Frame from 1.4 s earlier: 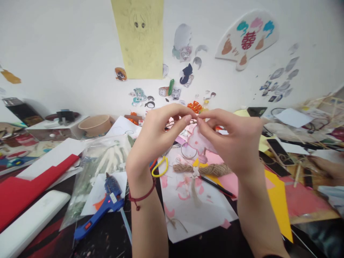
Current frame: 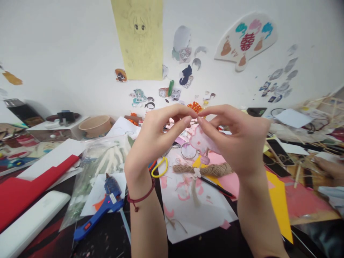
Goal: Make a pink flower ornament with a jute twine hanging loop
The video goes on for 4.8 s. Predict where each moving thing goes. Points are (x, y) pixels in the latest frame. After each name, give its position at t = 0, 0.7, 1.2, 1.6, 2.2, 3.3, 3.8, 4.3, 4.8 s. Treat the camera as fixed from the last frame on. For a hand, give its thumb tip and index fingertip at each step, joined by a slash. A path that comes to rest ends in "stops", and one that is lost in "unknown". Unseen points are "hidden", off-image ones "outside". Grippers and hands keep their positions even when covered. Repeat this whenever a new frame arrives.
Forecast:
pink flower ornament with twine loop and tassel: (203, 140) (203, 140) (203, 140) (203, 141) (202, 143) (205, 138) (194, 142) (193, 142) (191, 142)
left hand: (194, 119)/(200, 120) (195, 118)/(202, 118) (193, 117)/(200, 118) (194, 118)/(201, 120) (193, 119)/(198, 125) (199, 121)/(197, 125) (195, 119)/(194, 125) (198, 121)/(194, 125) (192, 119)/(188, 126)
right hand: (202, 119)/(200, 118) (201, 120)/(203, 120) (203, 118)/(201, 117) (202, 119)/(203, 119) (201, 124)/(201, 125) (208, 116)/(202, 114) (193, 130)/(194, 132) (195, 127)/(193, 135) (191, 128)/(188, 130)

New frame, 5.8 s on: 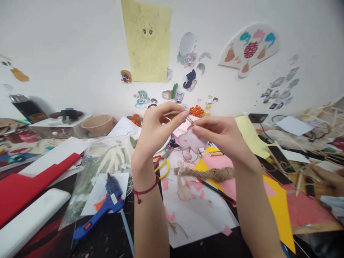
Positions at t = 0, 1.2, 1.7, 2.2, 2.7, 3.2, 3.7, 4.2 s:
pink flower ornament with twine loop and tassel: (192, 139) (192, 138) (192, 136) (196, 139) (215, 106) (226, 130) (235, 133) (230, 138)
left hand: (194, 115)/(188, 118) (192, 109)/(186, 102) (195, 108)/(188, 119) (211, 87)/(217, 95) outside/(252, 20) (291, 25)/(257, 66) (296, 43)/(266, 78) (296, 50)/(260, 83)
right hand: (192, 129)/(191, 131) (191, 127)/(190, 129) (193, 126)/(192, 127) (197, 133)/(192, 129) (227, 109)/(213, 108) (236, 103)/(226, 105) (239, 111)/(221, 116) (233, 113)/(220, 118)

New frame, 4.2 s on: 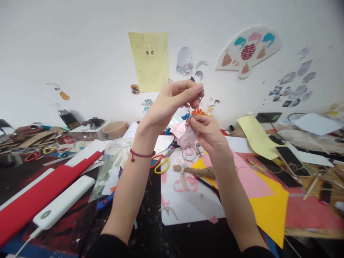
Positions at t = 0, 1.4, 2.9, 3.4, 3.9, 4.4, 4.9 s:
pink flower ornament with twine loop and tassel: (189, 137) (183, 135) (158, 116) (161, 104) (146, 95) (121, 112) (99, 116)
left hand: (209, 84)/(202, 101) (190, 83)/(190, 99) unknown
right hand: (189, 120)/(190, 123) (190, 115)/(186, 119) (160, 67)/(164, 74) (155, 44)/(166, 71) (145, 38)/(154, 63) (103, 33)/(121, 62) (76, 12)/(99, 48)

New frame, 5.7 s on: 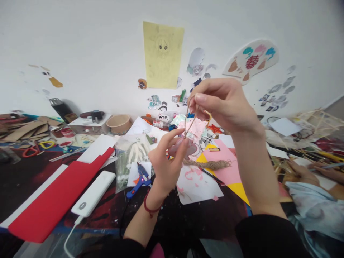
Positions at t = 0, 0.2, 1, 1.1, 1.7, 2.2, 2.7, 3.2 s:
pink flower ornament with twine loop and tassel: (181, 146) (179, 147) (189, 141) (190, 142) (182, 156) (193, 164) (192, 146) (175, 152)
left hand: (187, 142)/(183, 131) (186, 141)/(183, 133) (186, 146)/(178, 135) (186, 146)/(180, 138) (184, 155)/(182, 152) (192, 149)/(194, 145) (190, 140)/(187, 135) (143, 180)/(138, 175)
right hand: (192, 96)/(192, 107) (190, 104)/(193, 108) (198, 84)/(200, 96) (197, 86)/(201, 95) (194, 96)/(199, 104) (217, 116)/(204, 116) (190, 140)/(192, 136) (170, 143)/(170, 144)

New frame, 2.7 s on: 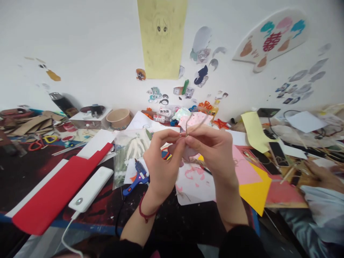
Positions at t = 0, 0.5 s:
pink flower ornament with twine loop and tassel: (187, 148) (172, 151)
left hand: (185, 141)/(181, 134) (139, 178)/(134, 173)
right hand: (184, 141)/(187, 137) (166, 141)/(167, 142)

